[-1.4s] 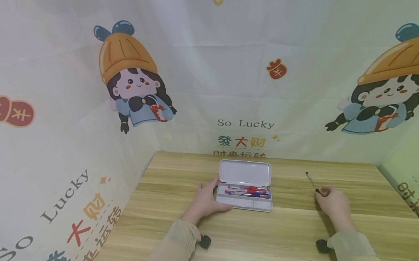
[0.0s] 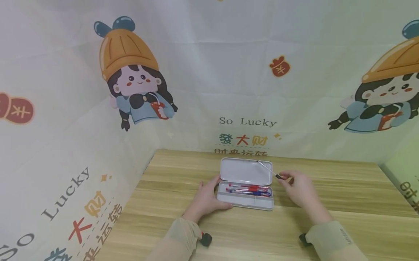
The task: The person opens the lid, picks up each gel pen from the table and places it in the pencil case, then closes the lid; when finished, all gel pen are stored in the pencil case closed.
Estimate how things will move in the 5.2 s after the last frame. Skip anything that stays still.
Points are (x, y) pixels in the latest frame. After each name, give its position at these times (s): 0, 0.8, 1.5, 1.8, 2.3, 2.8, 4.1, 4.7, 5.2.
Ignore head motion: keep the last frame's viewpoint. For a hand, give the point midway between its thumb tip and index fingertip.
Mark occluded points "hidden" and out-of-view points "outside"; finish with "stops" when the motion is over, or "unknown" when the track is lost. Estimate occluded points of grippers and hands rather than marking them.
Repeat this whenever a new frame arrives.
black gel pen: (270, 170) (244, 180) (243, 186) (244, 186) (244, 186) (244, 186) hidden hidden hidden
white hinged pencil case: (245, 184) (245, 184) (245, 184) (245, 184) (245, 184) (246, 185) (244, 193) stops
right hand: (269, 175) (246, 181) (244, 183) (245, 175) (254, 156) (253, 156) (250, 186) (250, 195) (250, 198)

